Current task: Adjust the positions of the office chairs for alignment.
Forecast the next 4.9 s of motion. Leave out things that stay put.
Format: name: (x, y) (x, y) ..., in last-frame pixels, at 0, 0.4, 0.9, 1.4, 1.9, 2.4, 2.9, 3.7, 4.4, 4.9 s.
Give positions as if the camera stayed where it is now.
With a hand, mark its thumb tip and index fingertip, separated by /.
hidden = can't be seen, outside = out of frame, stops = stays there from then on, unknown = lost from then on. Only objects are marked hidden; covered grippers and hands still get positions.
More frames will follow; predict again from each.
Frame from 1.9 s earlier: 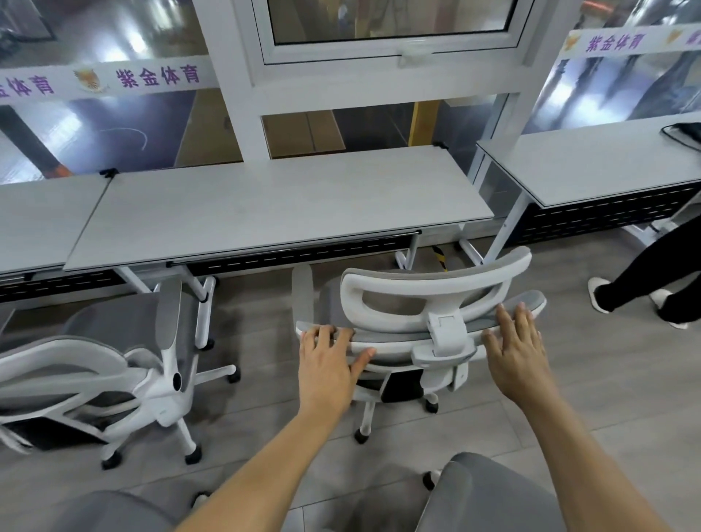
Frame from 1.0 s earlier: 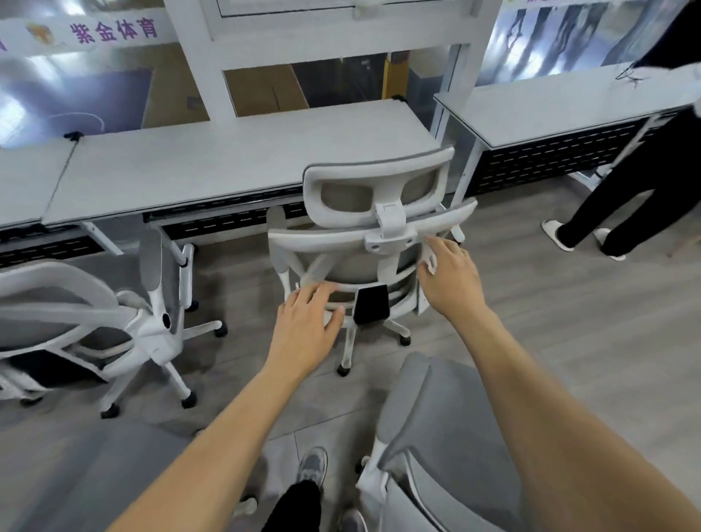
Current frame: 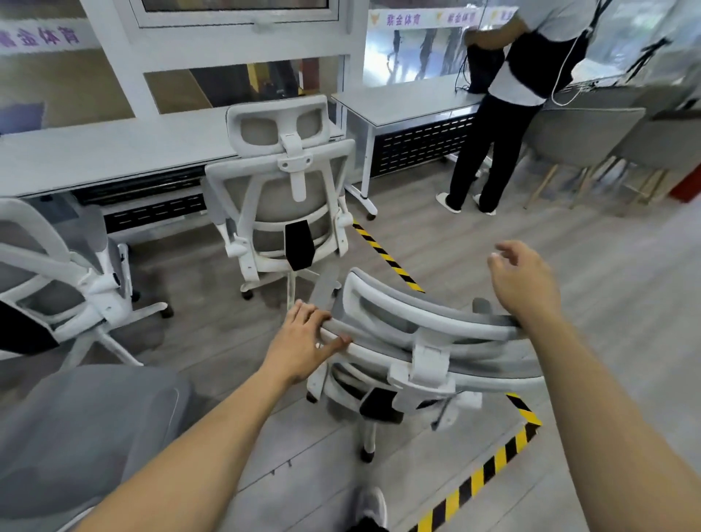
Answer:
white and grey office chair: (400, 362) (405, 384) (418, 378) (409, 355) (401, 351) (329, 380) stops
white and grey office chair: (88, 450) (88, 450) (88, 450) (88, 450) (88, 450) (88, 450) (88, 450) outside outside outside
left hand: (347, 339)/(331, 320) (356, 384)/(334, 366) (410, 410)/(392, 403) (415, 387)/(392, 380) (409, 388)/(384, 370) outside outside outside outside outside
right hand: (502, 256)/(502, 250) (535, 366)/(524, 362) (542, 341)/(529, 338) (524, 322)/(515, 306) (522, 332)/(516, 313) (398, 439)/(392, 412) outside outside outside outside

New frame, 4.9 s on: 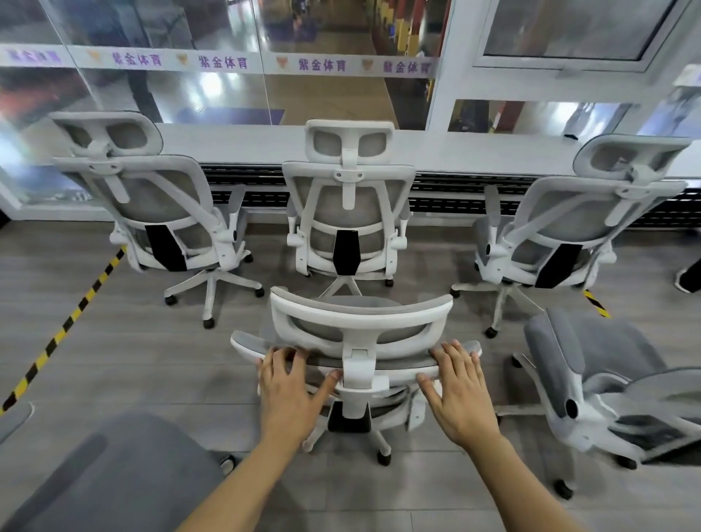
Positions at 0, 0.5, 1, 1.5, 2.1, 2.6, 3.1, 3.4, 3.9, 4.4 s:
white and grey office chair: (570, 223) (570, 223) (570, 223) (570, 223) (570, 223) (588, 213) (580, 226) (582, 222) (580, 208) (586, 198)
white and grey office chair: (630, 395) (630, 395) (630, 395) outside (555, 360) stops
white and grey office chair: (353, 373) (358, 364) (375, 362) (338, 362) (374, 317) stops
white and grey office chair: (347, 212) (347, 212) (347, 212) (347, 212) (347, 212) (348, 204) (326, 214) (327, 217) (335, 207) (346, 205)
left hand: (334, 371)/(310, 358) (382, 383)/(372, 365) (505, 368)/(497, 340) (490, 367)/(474, 347) (532, 262)/(526, 248) (465, 181)/(460, 174) (427, 181)/(419, 167) (424, 183)/(415, 168) (438, 184)/(427, 170) (479, 185)/(463, 181)
right hand: (423, 374)/(433, 352) (451, 368)/(456, 344) (643, 399)/(652, 380) outside (625, 264)/(626, 248) (562, 182)/(562, 172) (548, 191)/(547, 180) (550, 187)/(546, 178) (556, 184)/(552, 175) (562, 188)/(563, 170)

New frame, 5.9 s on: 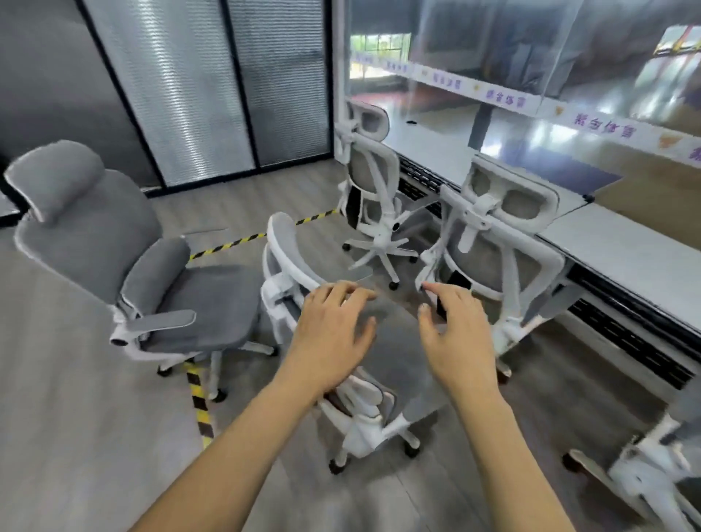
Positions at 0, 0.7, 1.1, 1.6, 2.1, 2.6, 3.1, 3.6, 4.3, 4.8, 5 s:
white and grey office chair: (340, 356) (340, 356) (340, 356) (340, 356) (340, 356) (340, 356) (340, 356) (340, 356) (340, 356) (360, 380) (354, 370)
white and grey office chair: (137, 269) (137, 269) (137, 269) (137, 269) (142, 266) (153, 271) (209, 245) (256, 232) (264, 216) stops
left hand: (358, 319)/(359, 300) outside outside outside (36, 171)/(64, 180) (51, 176)/(66, 185) (116, 165)/(132, 174) (184, 149)/(195, 158) (196, 151)/(205, 145) (237, 194)/(245, 189) (239, 193)/(246, 189)
right hand: (411, 309)/(411, 286) (12, 323)/(10, 303) (19, 257)/(20, 244) (39, 215)/(40, 207) (26, 226)/(31, 229) (31, 222)/(51, 231) (133, 199)/(147, 205) (197, 175)/(217, 186) (232, 197)/(247, 191) (267, 258)/(277, 251) (269, 258)/(277, 250)

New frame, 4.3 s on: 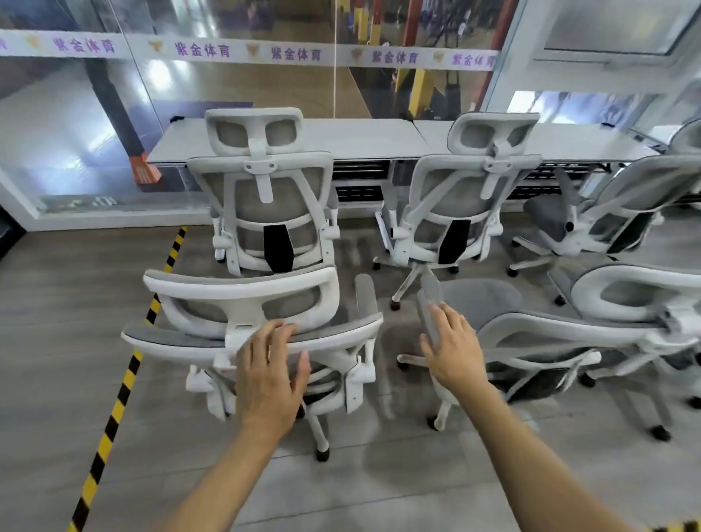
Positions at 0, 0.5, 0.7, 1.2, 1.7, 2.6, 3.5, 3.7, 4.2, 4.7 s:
white and grey office chair: (674, 335) (674, 335) (674, 335) (674, 335) (674, 335) (674, 335) outside outside outside outside
white and grey office chair: (553, 340) (583, 333) (585, 330) (594, 333) (597, 327) outside (660, 317) (670, 318) (691, 322) (685, 323)
white and grey office chair: (268, 351) (245, 358) (241, 356) (245, 355) (239, 359) (330, 321) stops
left hand: (300, 351)/(289, 327) (368, 338)/(362, 321) (370, 334)/(365, 320) (373, 334)/(368, 321) (373, 337)/(369, 321) outside outside outside outside outside
right hand: (423, 337)/(433, 308) (543, 335)/(539, 319) (545, 333)/(536, 318) (555, 340)/(545, 323) (551, 334)/(544, 318) outside outside outside outside outside

